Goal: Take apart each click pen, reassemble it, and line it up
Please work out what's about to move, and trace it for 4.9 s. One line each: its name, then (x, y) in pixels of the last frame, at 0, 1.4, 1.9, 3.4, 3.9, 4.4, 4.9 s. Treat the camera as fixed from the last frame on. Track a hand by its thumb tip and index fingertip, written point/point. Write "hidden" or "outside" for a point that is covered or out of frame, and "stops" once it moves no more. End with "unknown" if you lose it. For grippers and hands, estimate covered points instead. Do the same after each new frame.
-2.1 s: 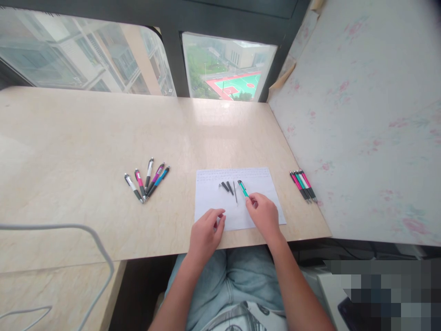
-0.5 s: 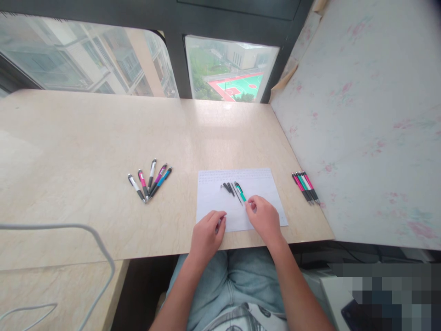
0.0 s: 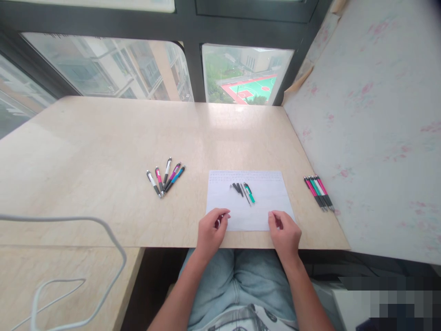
green click pen barrel: (249, 192) (249, 191) (231, 208) (223, 206) (226, 207) stops
small click plunger piece: hidden hidden hidden (251, 206) (252, 205) (246, 212) (242, 214)
left hand: (225, 216)/(230, 214) (233, 215)/(235, 212) (235, 214)/(235, 210) (226, 209)/(228, 205) (229, 210)/(230, 206) stops
right hand: (272, 214)/(269, 218) (253, 198)/(254, 197) (241, 217)/(238, 218) (253, 203)/(253, 204) (255, 208)/(251, 206) (250, 209)/(250, 209) (246, 212)/(247, 213)

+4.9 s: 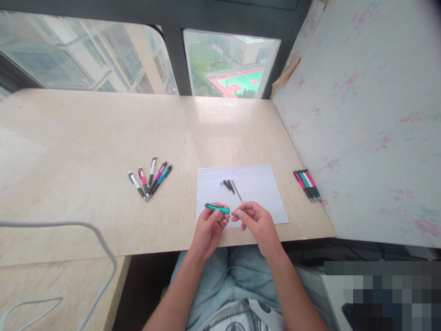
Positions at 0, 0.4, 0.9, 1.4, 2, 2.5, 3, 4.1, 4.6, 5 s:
thin ink refill: (237, 190) (237, 190) (237, 190) (237, 190) (237, 190) (237, 190) (237, 190) (237, 189) (249, 204) (248, 215)
right hand: (237, 211)/(238, 211) (233, 214)/(234, 212) (233, 215)/(233, 213) (233, 215)/(232, 215) (232, 217)/(231, 217) (233, 216)/(231, 218) (234, 215)/(232, 216) (244, 199)/(242, 201) (257, 216)/(256, 212) (263, 221)/(259, 221)

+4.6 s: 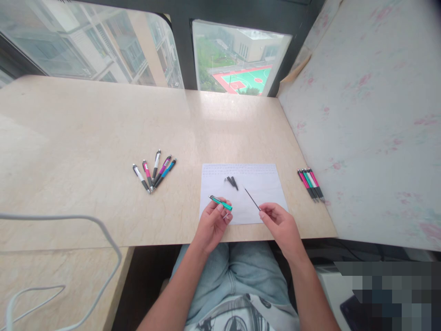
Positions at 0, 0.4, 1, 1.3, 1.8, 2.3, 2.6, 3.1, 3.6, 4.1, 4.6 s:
thin ink refill: (253, 200) (252, 212) (248, 213) (246, 213) (243, 213) (239, 211) (239, 212) (239, 212) (239, 211) (239, 205) (241, 205)
small pen spring: hidden hidden hidden hidden hidden hidden hidden hidden (241, 185) (255, 206) (255, 207)
right hand: (260, 212)/(260, 209) (267, 218)/(263, 218) (261, 218)/(257, 219) (256, 217)/(252, 220) (245, 215)/(246, 215) (245, 192)/(240, 186) (243, 189)/(236, 180) (243, 189)/(236, 181) (244, 188)/(241, 188) (259, 206)/(259, 206) (259, 209)/(259, 208)

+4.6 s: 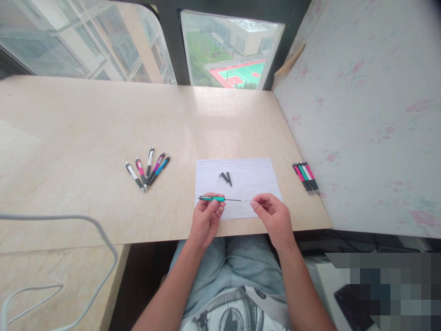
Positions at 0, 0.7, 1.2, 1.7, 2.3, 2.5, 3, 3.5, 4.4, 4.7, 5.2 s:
black plastic front tube: (229, 178) (229, 178) (229, 178) (229, 178) (229, 178) (229, 178) (231, 179) (256, 203) (257, 204) (247, 204) (238, 204)
small pen spring: (249, 201) (247, 203) (242, 202) (239, 204) hidden hidden hidden hidden hidden hidden hidden
right hand: (252, 203)/(253, 203) (251, 204)/(252, 204) (244, 205)/(245, 205) (240, 205)/(240, 205) (239, 205)/(239, 198) (238, 196)/(238, 191) (239, 186)/(238, 187) (265, 205)/(261, 204) (268, 208)/(263, 206) (257, 207)/(252, 206) (248, 207)/(243, 205)

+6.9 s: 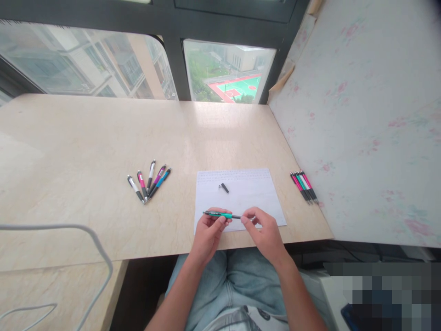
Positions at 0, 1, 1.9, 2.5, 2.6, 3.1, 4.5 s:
black rubber grip sleeve: (225, 188) (225, 188) (255, 214) (243, 216) (239, 215) (234, 213) (238, 214)
silver pen tip cone: (220, 186) (220, 186) (220, 186) (220, 186) (220, 186) (220, 186) (249, 217)
right hand: (244, 216)/(243, 222) (238, 198)/(237, 197) (259, 215)/(257, 213) (247, 218)/(244, 216) (242, 219)/(240, 216) (222, 194)/(216, 189) (252, 218)/(247, 216)

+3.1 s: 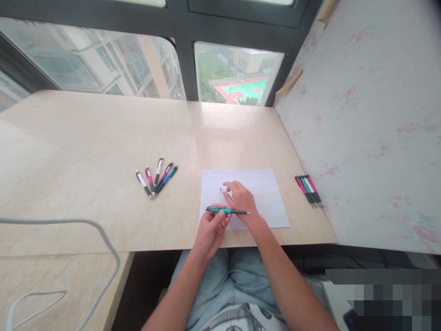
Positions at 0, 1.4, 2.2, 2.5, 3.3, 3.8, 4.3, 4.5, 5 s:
green click pen barrel: (218, 210) (223, 211) (223, 211) (223, 211) (225, 213) (226, 212) (227, 208) (232, 212) (249, 211)
black rubber grip sleeve: (238, 211) (244, 213) (244, 215) (243, 213) (245, 217) (245, 217) (239, 225) (241, 228) (245, 236)
silver pen tip cone: (221, 190) (254, 214) (252, 216) (252, 214) (254, 219) hidden hidden hidden (242, 247)
left hand: (225, 212)/(224, 208) (230, 214)/(229, 210) (230, 214)/(229, 210) (230, 214)/(229, 210) (232, 216)/(231, 213) (233, 216)/(230, 209) (232, 214)/(232, 209) (237, 219)/(234, 218) (232, 214)/(234, 216)
right hand: (227, 193)/(221, 188) (256, 218)/(252, 216) (257, 213)/(251, 220) (254, 217)/(252, 216) (254, 215)/(260, 233) (253, 216)/(249, 230) (243, 230)/(240, 223) (240, 229)/(237, 211) (245, 228)/(254, 195)

